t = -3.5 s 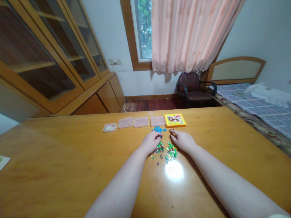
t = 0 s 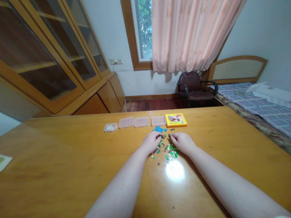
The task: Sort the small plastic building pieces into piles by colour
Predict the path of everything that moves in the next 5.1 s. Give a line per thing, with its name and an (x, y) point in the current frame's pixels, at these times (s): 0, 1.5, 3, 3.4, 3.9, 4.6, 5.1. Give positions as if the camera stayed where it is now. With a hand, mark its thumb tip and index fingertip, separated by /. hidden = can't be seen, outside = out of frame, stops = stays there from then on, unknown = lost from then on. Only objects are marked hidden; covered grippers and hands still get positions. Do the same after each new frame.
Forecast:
pile of green and mixed-colour building pieces: (168, 151) (168, 151) (168, 151) (168, 151) (168, 151) (168, 151) (162, 148)
right hand: (171, 136)/(171, 141) (170, 137)/(169, 133) (169, 139)/(167, 136) (169, 139)/(167, 136) (169, 138)/(167, 136) (169, 140)/(166, 137) (166, 150)/(163, 149)

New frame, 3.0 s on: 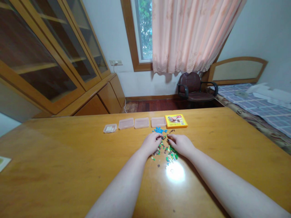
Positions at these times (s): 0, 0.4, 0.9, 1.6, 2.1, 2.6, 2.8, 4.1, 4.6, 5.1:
pile of green and mixed-colour building pieces: (168, 153) (168, 153) (168, 153) (168, 153) (163, 150) (163, 143) (164, 141) (169, 145) (168, 144) (164, 139)
left hand: (161, 139)/(164, 137) (161, 139)/(164, 137) (161, 139)/(164, 137) (161, 139)/(164, 138) (161, 137)/(164, 138) (157, 132)/(161, 135) (156, 131)/(161, 134) (155, 131)/(160, 134) (153, 129)/(159, 132) (150, 128)/(157, 131)
right hand: (169, 140)/(167, 137) (169, 140)/(167, 137) (169, 140)/(167, 137) (169, 141)/(166, 138) (166, 151)/(163, 150) (161, 168)/(153, 151) (161, 162)/(156, 145) (159, 183)/(150, 160) (158, 181)/(150, 160) (160, 159)/(156, 145)

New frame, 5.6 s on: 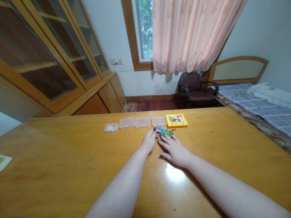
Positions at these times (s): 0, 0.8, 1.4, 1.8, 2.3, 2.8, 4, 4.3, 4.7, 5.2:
pile of green and mixed-colour building pieces: (166, 137) (171, 146) stops
left hand: (155, 129)/(160, 133) (157, 130)/(161, 134) (157, 130)/(161, 134) (157, 131)/(160, 132) (156, 137)/(161, 134) (157, 138)/(163, 135) (156, 137)/(160, 135) (157, 137)/(161, 135) (158, 138)/(162, 136) (156, 137)/(160, 135)
right hand: (161, 156)/(158, 141) (172, 134)/(170, 135) (175, 133)/(174, 136) (175, 135)/(171, 133) (175, 137)/(169, 133) (175, 138)/(168, 134) (175, 136)/(169, 132) stops

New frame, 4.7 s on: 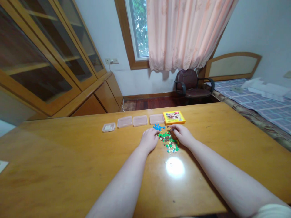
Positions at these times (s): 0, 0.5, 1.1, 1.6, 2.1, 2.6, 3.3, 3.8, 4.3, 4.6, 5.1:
left hand: (156, 136)/(160, 133) (154, 134)/(158, 132) (158, 136)/(162, 132) (163, 141)/(167, 135) (160, 138)/(160, 135) (165, 144)/(155, 133) (165, 140)/(160, 130) stops
right hand: (174, 130)/(169, 128) (174, 131)/(169, 128) (173, 131)/(168, 128) (175, 128)/(172, 127) (184, 120)/(181, 122) (174, 129)/(172, 133) (174, 129)/(172, 133) (174, 130)/(172, 134) (173, 130)/(169, 130) (175, 129)/(172, 134) (173, 130)/(169, 128)

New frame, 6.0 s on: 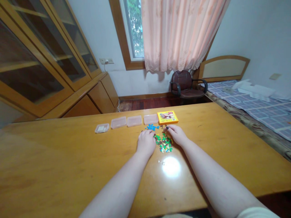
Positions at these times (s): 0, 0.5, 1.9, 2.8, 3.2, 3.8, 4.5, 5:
left hand: (153, 138)/(156, 134) (156, 140)/(159, 133) (155, 139)/(159, 137) (156, 139)/(158, 138) (152, 137)/(156, 135) (151, 138)/(158, 136) (152, 138)/(158, 136) (148, 132)/(151, 128)
right hand: (167, 128)/(164, 131) (165, 132)/(162, 136) (164, 132)/(164, 135) (163, 133)/(161, 136) (165, 131)/(161, 131) (171, 125)/(168, 127) (173, 126)/(170, 132) (161, 135)/(159, 140)

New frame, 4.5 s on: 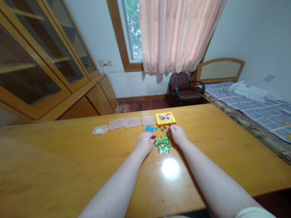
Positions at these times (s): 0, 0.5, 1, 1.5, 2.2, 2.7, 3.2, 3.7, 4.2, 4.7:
left hand: (150, 139)/(156, 137) (146, 133)/(150, 129) (146, 132)/(149, 129) (145, 134)/(146, 137) (144, 140)/(143, 141) (142, 140)/(144, 141) (144, 140)/(145, 140) (145, 141)/(151, 139) (145, 141)/(150, 140) (145, 143)/(145, 145)
right hand: (171, 127)/(169, 133) (159, 136)/(157, 141) (161, 134)/(158, 136) (160, 136)/(158, 137) (162, 133)/(159, 136) (163, 133)/(160, 136) (163, 132)/(160, 136) (163, 132)/(160, 137) (161, 134)/(159, 137) (155, 153)/(151, 146)

